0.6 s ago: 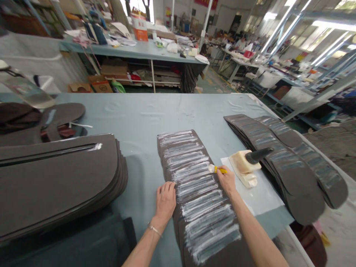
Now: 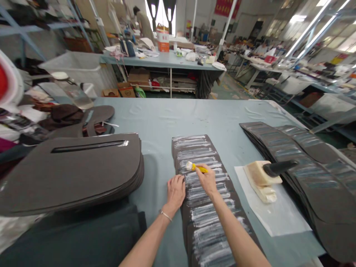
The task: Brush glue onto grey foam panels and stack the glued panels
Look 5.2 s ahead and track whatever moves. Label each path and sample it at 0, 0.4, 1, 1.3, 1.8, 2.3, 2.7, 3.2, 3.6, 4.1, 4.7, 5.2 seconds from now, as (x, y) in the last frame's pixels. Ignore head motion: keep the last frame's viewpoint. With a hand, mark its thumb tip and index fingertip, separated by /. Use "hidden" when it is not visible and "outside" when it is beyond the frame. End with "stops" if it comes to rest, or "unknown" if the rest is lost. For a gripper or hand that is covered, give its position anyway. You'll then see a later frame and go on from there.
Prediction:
yellow-handled glue brush: (196, 168) (224, 166) (231, 182) (199, 201) (209, 203) (247, 201) (239, 216) (211, 221) (235, 225) (233, 248) (277, 253) (250, 224)
left hand: (182, 184)/(186, 179) (179, 182)/(183, 177) (188, 207)/(191, 198) (192, 217)/(194, 207) (194, 227)/(195, 214) (195, 234)/(195, 220) (201, 261)/(202, 241) (202, 266)/(202, 244) (200, 265)/(200, 247) outside/(204, 260) outside/(204, 261) (200, 265)/(200, 246)
right hand: (198, 169)/(197, 169) (221, 166)/(221, 166) (230, 182)/(228, 182) (207, 200)/(203, 198) (215, 206)/(211, 204) (249, 204)/(246, 202) (241, 219)/(238, 217) (214, 222)/(210, 220) (232, 229)/(227, 225) (240, 251)/(235, 245) (275, 254)/(269, 250) (255, 227)/(251, 222)

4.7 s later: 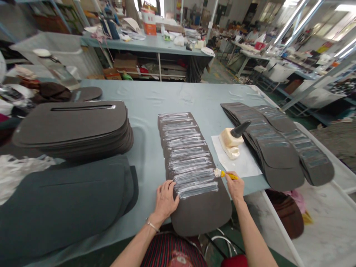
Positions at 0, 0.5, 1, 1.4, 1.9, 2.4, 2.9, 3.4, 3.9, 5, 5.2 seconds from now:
yellow-handled glue brush: (225, 174) (211, 162) (205, 167) (199, 171) (210, 181) (213, 189) (222, 190) (222, 161) (222, 161) (219, 159) (230, 164)
bunch of grey foam panels: (196, 185) (196, 185) (196, 185) (196, 185) (196, 185) (196, 185) (196, 185) (193, 184) (194, 184) (188, 175) (200, 179)
left hand: (177, 195)/(177, 184) (174, 187)/(175, 177) (172, 185)/(172, 178) (176, 196)/(176, 185) (177, 196)/(176, 185) (177, 197)/(177, 186) (176, 197)/(177, 186) (170, 180)/(166, 175) (173, 177)/(163, 168) unknown
right hand: (223, 174)/(222, 175) (213, 162)/(213, 162) (207, 167)/(205, 167) (203, 172)/(201, 171) (213, 182)/(211, 182) (217, 190)/(214, 190) (218, 189)/(217, 191) (214, 168)/(214, 165) (214, 168)/(215, 163) (216, 171)/(214, 166) (227, 175)/(224, 170)

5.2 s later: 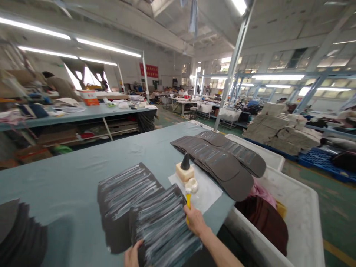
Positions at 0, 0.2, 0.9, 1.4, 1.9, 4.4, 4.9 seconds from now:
yellow-handled glue brush: (189, 200) (218, 193) (253, 146) (239, 125) (249, 142) (153, 163) (157, 165)
bunch of grey foam panels: (170, 241) (209, 245) (254, 179) (242, 148) (235, 151) stops
bunch of grey foam panels: (131, 200) (131, 200) (131, 200) hidden hidden (130, 197) (127, 186)
right hand: (191, 215)/(186, 211) (218, 209)/(214, 205) (254, 155)/(252, 153) (240, 131)/(238, 131) (244, 146)/(246, 145) (148, 174)/(149, 169) (147, 175)/(151, 168)

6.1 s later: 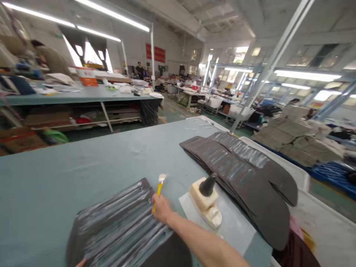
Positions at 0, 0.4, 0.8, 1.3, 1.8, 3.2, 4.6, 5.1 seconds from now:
yellow-handled glue brush: (159, 191) (166, 192) (245, 162) (304, 160) (276, 160) (321, 213) hidden hidden
bunch of grey foam panels: (125, 237) (127, 233) (203, 227) (285, 205) (260, 188) (252, 189) stops
right hand: (155, 209)/(152, 202) (164, 220)/(160, 209) (245, 187)/(241, 180) (302, 174)/(299, 170) (274, 171)/(273, 167) (305, 212)/(306, 212) unknown

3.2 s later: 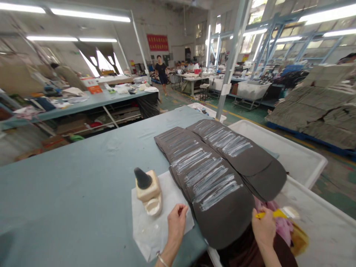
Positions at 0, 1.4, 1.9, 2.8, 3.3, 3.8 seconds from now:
yellow-handled glue brush: (276, 214) hidden hidden outside outside outside

